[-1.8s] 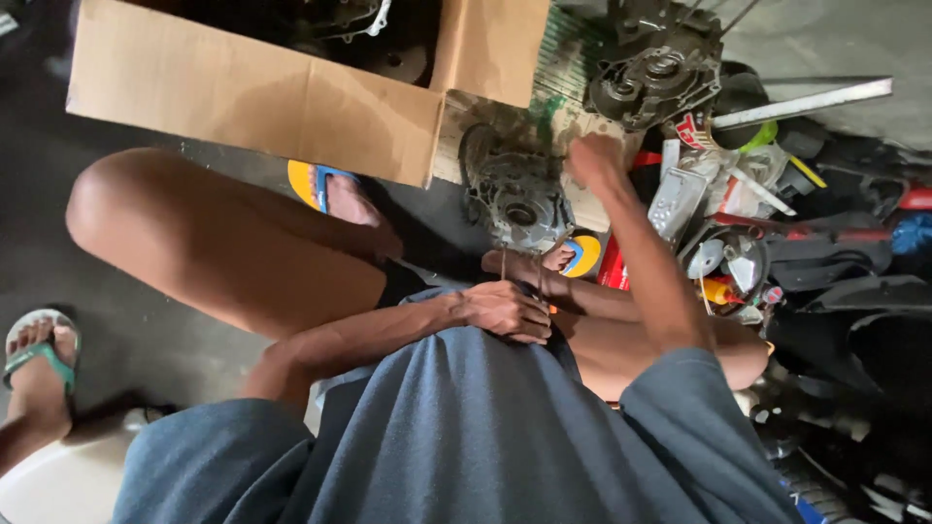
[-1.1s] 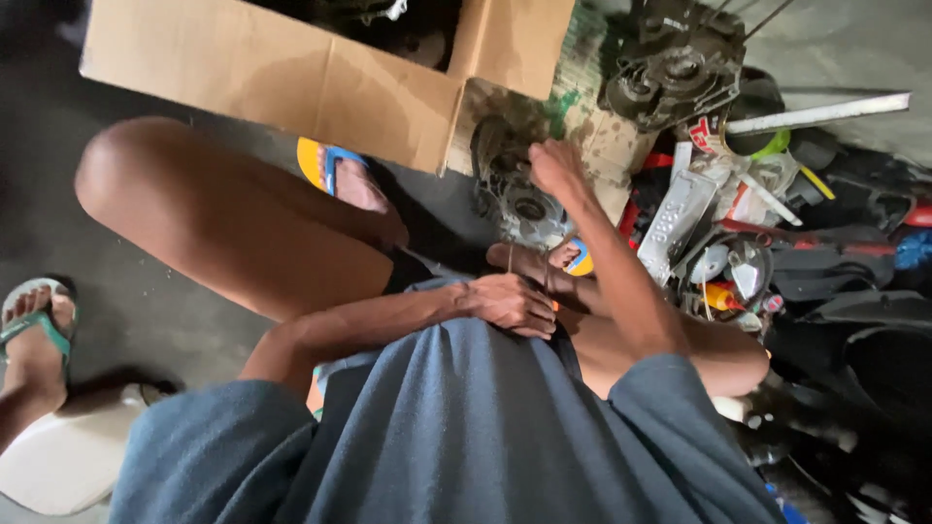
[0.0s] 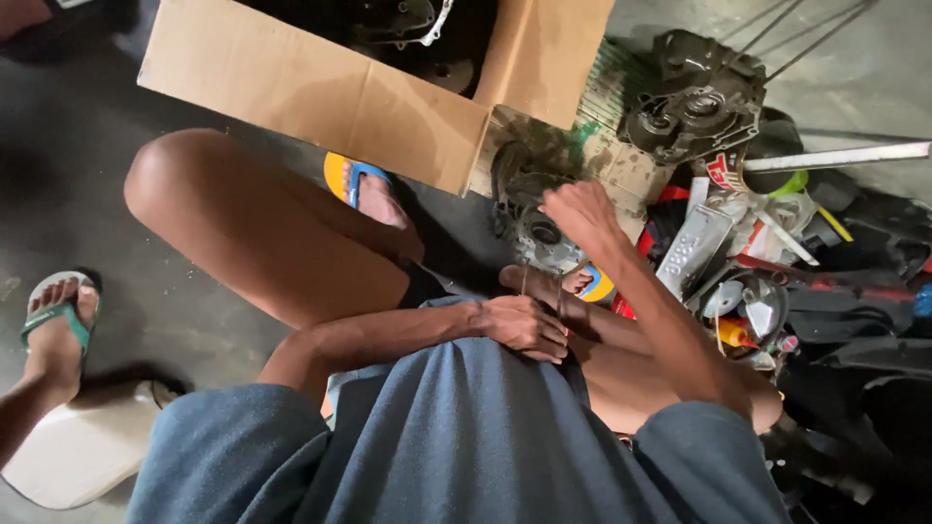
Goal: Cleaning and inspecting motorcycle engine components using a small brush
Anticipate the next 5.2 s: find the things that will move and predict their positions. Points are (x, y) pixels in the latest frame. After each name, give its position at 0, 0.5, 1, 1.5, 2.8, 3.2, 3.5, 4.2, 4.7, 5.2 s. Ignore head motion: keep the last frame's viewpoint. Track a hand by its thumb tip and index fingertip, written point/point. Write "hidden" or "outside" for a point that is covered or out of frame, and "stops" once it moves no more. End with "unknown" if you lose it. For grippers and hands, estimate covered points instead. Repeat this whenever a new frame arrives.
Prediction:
small cleaning brush: (542, 208) (520, 208) (524, 208) (547, 217) (568, 219) (566, 176) (575, 163) (543, 162) (555, 163) (595, 176)
right hand: (548, 215)/(560, 212) (527, 221)/(535, 216) (533, 212)/(532, 200) (556, 228)/(547, 218) (578, 221)/(577, 211) (560, 180)/(571, 183) (576, 162)/(587, 166) (562, 165)/(574, 168) (556, 174)/(562, 184) (599, 168)/(621, 173)

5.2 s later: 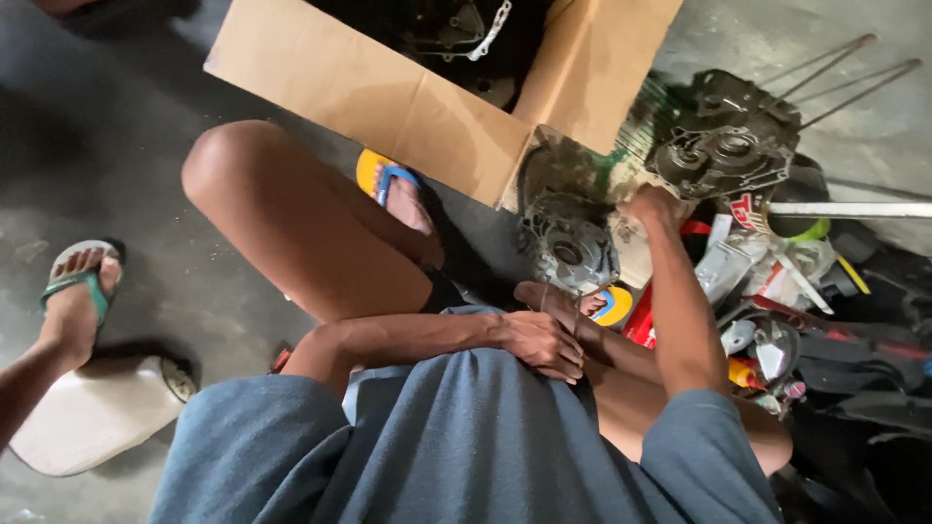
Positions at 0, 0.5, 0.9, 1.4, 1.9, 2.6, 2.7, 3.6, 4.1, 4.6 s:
small cleaning brush: (617, 208) (598, 203) (624, 199) (620, 218) (645, 221) (631, 293) (626, 295) (642, 273) (629, 294) (619, 284)
left hand: (576, 384)/(570, 372) (574, 384)/(573, 374) (571, 382)/(571, 373) (575, 384)/(571, 374) (572, 391)/(565, 379) (562, 397)/(563, 386) (563, 396)/(561, 386) (557, 389)/(566, 385) (563, 397)/(565, 389) (564, 397)/(565, 387)
right hand: (622, 201)/(643, 209) (600, 200)/(615, 208) (632, 200)/(650, 200) (629, 230)/(643, 229) (651, 223)/(666, 240) (639, 294)/(642, 294) (641, 306)/(647, 302) (654, 285)/(668, 265) (645, 308)/(643, 296) (633, 296)/(632, 294)

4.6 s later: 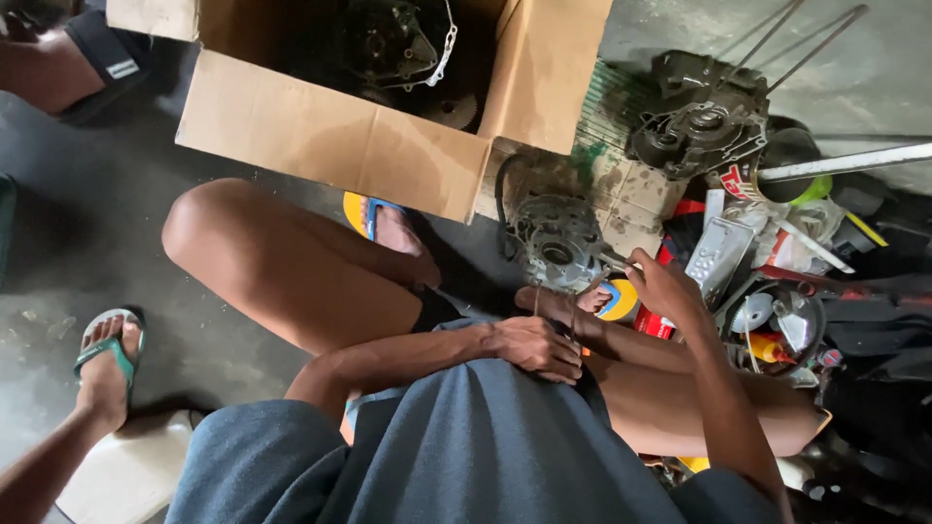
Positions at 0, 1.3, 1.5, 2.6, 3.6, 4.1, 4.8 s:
right hand: (633, 271)/(633, 270) (634, 270)/(633, 269) (634, 270)/(633, 267) (636, 266)/(638, 264) (649, 273)/(640, 260) (636, 264)/(638, 252) (619, 261)/(628, 253)

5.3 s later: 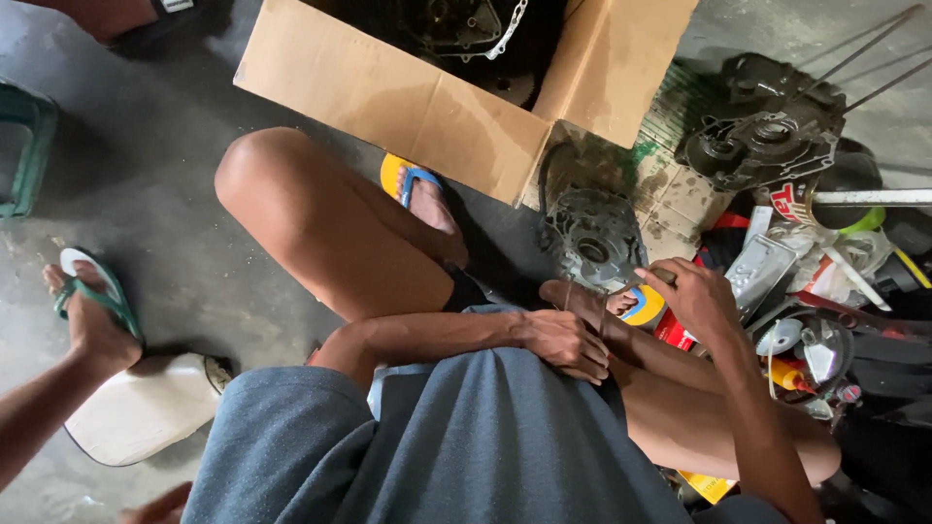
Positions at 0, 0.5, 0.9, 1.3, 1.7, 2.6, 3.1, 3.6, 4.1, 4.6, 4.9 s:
small cleaning brush: (655, 274) (631, 273) (639, 258) (643, 260) (659, 253) (610, 231) (615, 231) (625, 236) (620, 234) (624, 235) (646, 250)
right hand: (644, 277)/(654, 270) (623, 275)/(627, 276) (636, 243)/(634, 258) (661, 244)/(655, 274) (674, 238)/(670, 265) (600, 230)/(617, 242) (598, 231)/(616, 256) (627, 218)/(629, 250) (609, 219)/(620, 253) (607, 232)/(616, 253) (632, 243)/(645, 274)

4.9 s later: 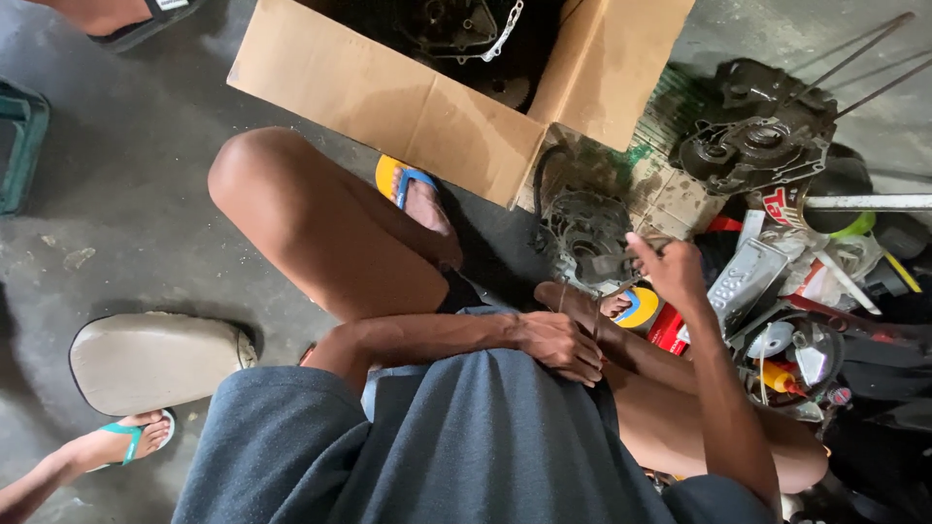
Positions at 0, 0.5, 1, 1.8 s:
small cleaning brush: (641, 250) (658, 254) (666, 245) (603, 247)
right hand: (627, 243)/(640, 275) (673, 237)/(671, 267) (662, 233)/(670, 259) (592, 245)/(609, 247)

